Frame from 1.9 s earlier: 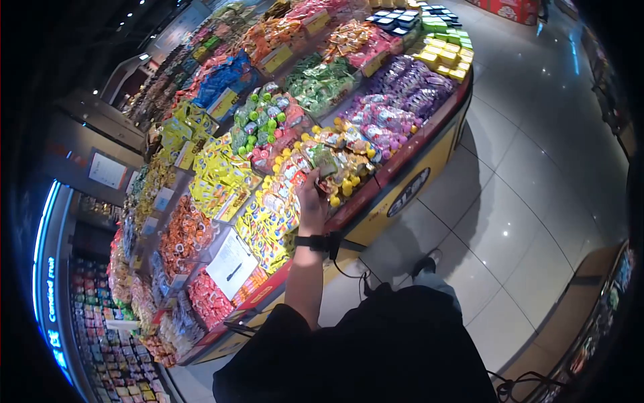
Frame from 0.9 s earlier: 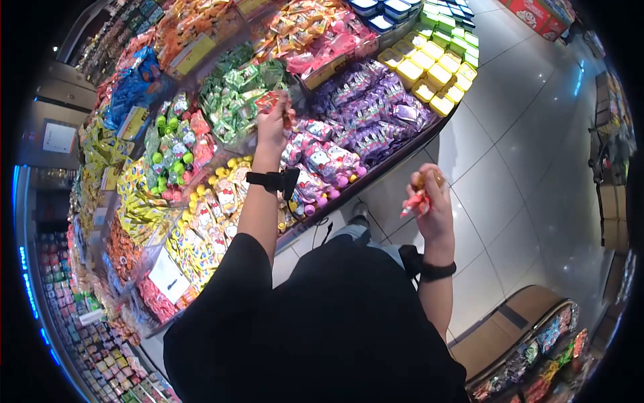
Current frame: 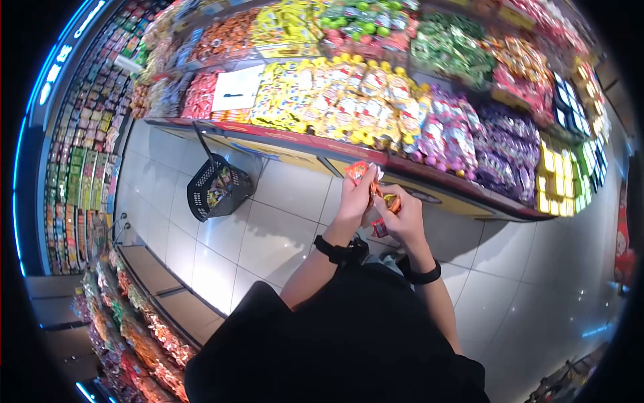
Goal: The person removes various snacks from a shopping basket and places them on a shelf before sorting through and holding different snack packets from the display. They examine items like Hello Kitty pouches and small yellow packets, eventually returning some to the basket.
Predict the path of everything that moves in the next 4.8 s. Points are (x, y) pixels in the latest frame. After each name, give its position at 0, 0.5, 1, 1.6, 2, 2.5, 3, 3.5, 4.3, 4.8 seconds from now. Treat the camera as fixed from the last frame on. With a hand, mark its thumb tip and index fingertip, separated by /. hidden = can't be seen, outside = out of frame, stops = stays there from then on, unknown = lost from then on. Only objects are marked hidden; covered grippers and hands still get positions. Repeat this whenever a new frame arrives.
orange round snack packet: (375, 190) (238, 148) (211, 100) (217, 40) hidden hidden hidden hidden hidden hidden
red and white snack packet: (356, 170) (194, 177) (177, 182) (161, 126) (172, 108) (168, 102) (170, 97) (176, 90) (187, 79) (193, 41)
red and white snack packet: (379, 228) (246, 173) (217, 116) (223, 50) (220, 64) (226, 51) (231, 41) (210, 50) (210, 61) (211, 68)
yellow round snack packet: (392, 203) (252, 149) hidden hidden hidden hidden hidden (210, 38) (214, 48) (216, 54)
left hand: (373, 168)/(374, 170) (201, 171)/(206, 172) (181, 177)/(184, 176) (164, 122)/(167, 121) (176, 106)/(179, 105) (171, 99)/(174, 99) (172, 94)/(176, 95) (184, 81)/(187, 83) (193, 75)/(191, 75) (201, 36)/(199, 39)
right hand: (378, 198)/(383, 191) (245, 151)/(247, 152) (214, 100)/(216, 100) (223, 40)/(223, 41) (221, 52)/(221, 54) (232, 42)/(237, 40) (225, 35)/(232, 36) (205, 44)/(210, 36) (194, 82)/(201, 74) (211, 57)/(217, 54)

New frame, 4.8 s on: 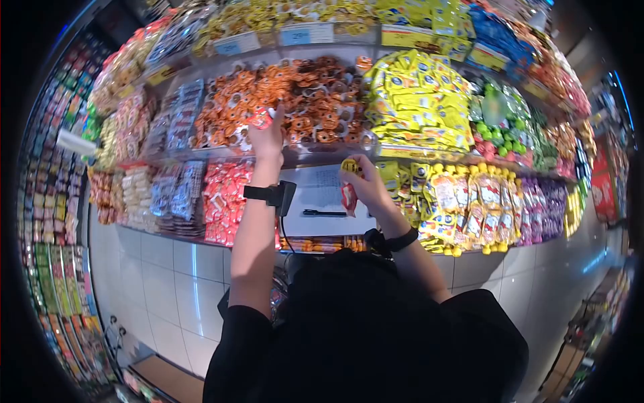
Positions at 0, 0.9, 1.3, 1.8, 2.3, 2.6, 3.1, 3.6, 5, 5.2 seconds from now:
red and white snack packet: (261, 120) (324, 208) (277, 214) (220, 265) (234, 225) (226, 221) (244, 199) (260, 201) (273, 240) (253, 250)
red and white snack packet: (348, 196) (334, 227) (296, 218) (232, 267) (247, 233) (238, 230) (257, 199) (280, 200) (295, 230) (281, 233)
yellow round snack packet: (350, 166) (347, 190) (328, 163) (305, 131) (283, 103) (299, 97) hidden hidden hidden hidden
left hand: (284, 112)/(278, 119) (339, 208)/(340, 201) (287, 217)/(285, 206) (221, 268)/(224, 259) (233, 232)/(240, 224) (230, 218)/(236, 210) (247, 200)/(249, 191) (265, 206)/(272, 196) (267, 240)/(270, 232) (245, 246)/(255, 235)
right hand: (343, 173)/(347, 164) (341, 196)/(346, 185) (314, 179)/(318, 176) (267, 171)/(270, 173) (280, 112)/(294, 107) (297, 71)/(293, 75) (262, 175)/(266, 163) (279, 212)/(283, 192) (299, 237)/(296, 225) (289, 239)/(282, 233)

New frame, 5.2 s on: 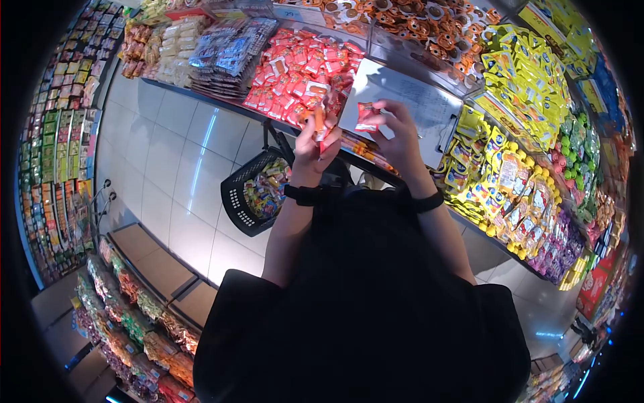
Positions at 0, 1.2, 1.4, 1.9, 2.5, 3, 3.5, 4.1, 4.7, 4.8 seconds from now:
red and white snack packet: (319, 123) (255, 60) hidden hidden hidden hidden hidden hidden hidden hidden
red and white snack packet: (367, 116) (263, 76) (277, 77) hidden hidden hidden hidden hidden hidden hidden
orange round snack packet: hidden hidden hidden (258, 67) (342, 49) hidden hidden hidden hidden hidden
left hand: (311, 115)/(331, 107) (277, 83)/(273, 73) (287, 94)/(282, 75) (250, 71)/(262, 66) (284, 74)/(281, 48) (298, 63)/(301, 58) (237, 132)/(214, 125) (285, 216)/(271, 200) (259, 263)/(259, 259) (247, 267)/(247, 263)
right hand: (371, 128)/(371, 117) (260, 83)/(275, 73) (276, 82)/(282, 82) (302, 51)/(298, 56) (341, 49)/(343, 45) (299, 83)/(310, 72) (326, 121)/(321, 118) (313, 212)/(316, 201) (274, 227)/(279, 219) (267, 228)/(273, 220)

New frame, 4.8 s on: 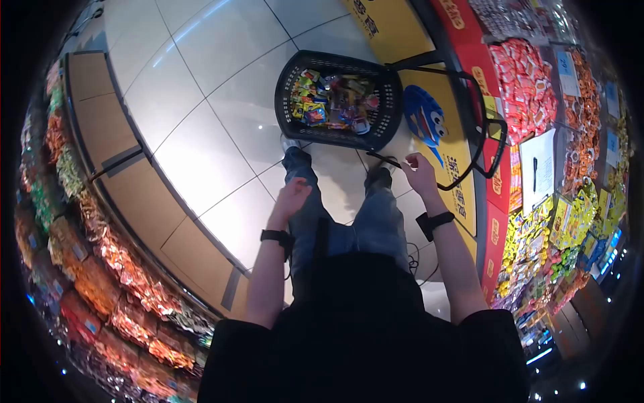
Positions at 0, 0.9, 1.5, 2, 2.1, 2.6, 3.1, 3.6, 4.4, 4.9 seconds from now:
left hand: (310, 189)/(305, 181) (296, 119)/(295, 116) (297, 96)/(297, 95) (307, 108)/(307, 108) (306, 108)/(306, 108) (305, 108)/(305, 107) (303, 108)/(304, 107) (304, 108)/(305, 108) (306, 101)/(309, 99) (313, 115)/(311, 113)
right hand: (400, 164)/(407, 159) (311, 91)/(312, 86) (302, 92)/(301, 87) (295, 93)/(299, 85) (295, 92)/(298, 86) (293, 90)/(296, 86) (294, 88)/(297, 83) (297, 92)/(298, 93) (307, 119)/(306, 102) (303, 77)/(306, 74)

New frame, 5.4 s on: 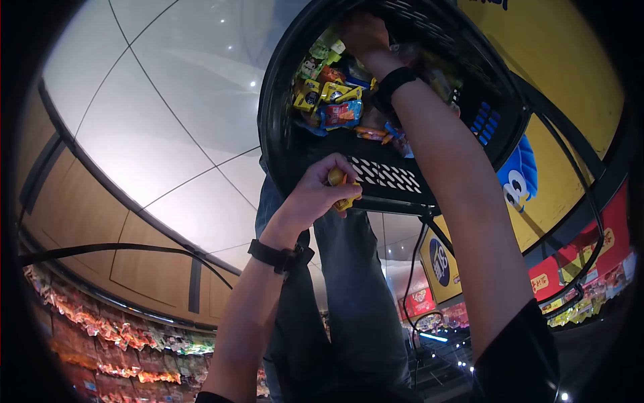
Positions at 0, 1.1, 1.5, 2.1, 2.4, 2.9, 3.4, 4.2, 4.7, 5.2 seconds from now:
red and white snack packet: hidden (340, 172) (334, 172) (332, 389) hidden outside (484, 379) hidden hidden hidden
orange round snack packet: hidden hidden hidden hidden hidden hidden hidden (550, 387) (548, 378) (553, 364)
yellow round snack packet: (336, 178) (331, 171) (354, 300) hidden hidden hidden outside (547, 393) (553, 376) (555, 364)
yellow round snack packet: (344, 201) (337, 201) (366, 320) hidden hidden outside outside hidden hidden (557, 364)
left hand: (361, 188)/(354, 178) (351, 183)/(340, 144) (366, 194)/(361, 158) outside unknown
right hand: (338, 28)/(348, 25) (343, 180)/(353, 155) (351, 196)/(362, 161) outside unknown

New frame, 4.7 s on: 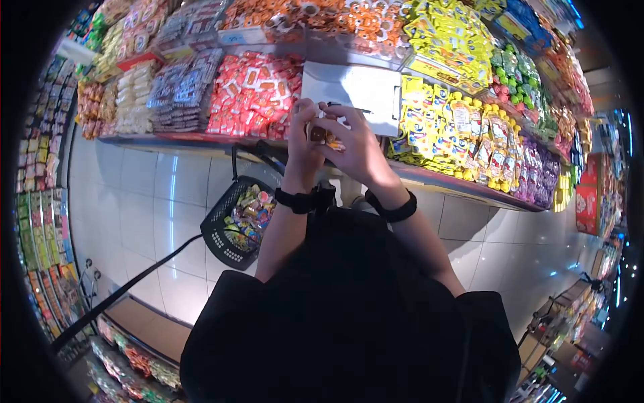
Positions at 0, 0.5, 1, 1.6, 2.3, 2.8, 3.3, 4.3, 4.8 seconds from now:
orange round snack packet: (331, 138) (363, 107) (368, 104) hidden hidden hidden hidden hidden hidden
yellow round snack packet: (318, 134) (342, 117) (303, 123) (313, 106) (341, 88) hidden hidden hidden hidden
yellow round snack packet: hidden (332, 116) (292, 118) (298, 113) (305, 109) (300, 109) (293, 88) (260, 113) (272, 74)
left hand: (311, 110)/(314, 105) (326, 96)/(330, 97) (276, 100)/(293, 105) (293, 91)/(303, 86) (291, 89)/(303, 85) (289, 100)/(292, 91) (285, 91)/(287, 71) (246, 100)/(254, 100) (265, 81)/(272, 69)
right hand: (323, 146)/(327, 116) (370, 112)/(358, 101) (377, 93)/(369, 90) (309, 114)/(310, 90) (355, 85)/(350, 92) outside (313, 93)/(318, 82) (266, 18)/(274, 14) (289, 76)/(289, 69)

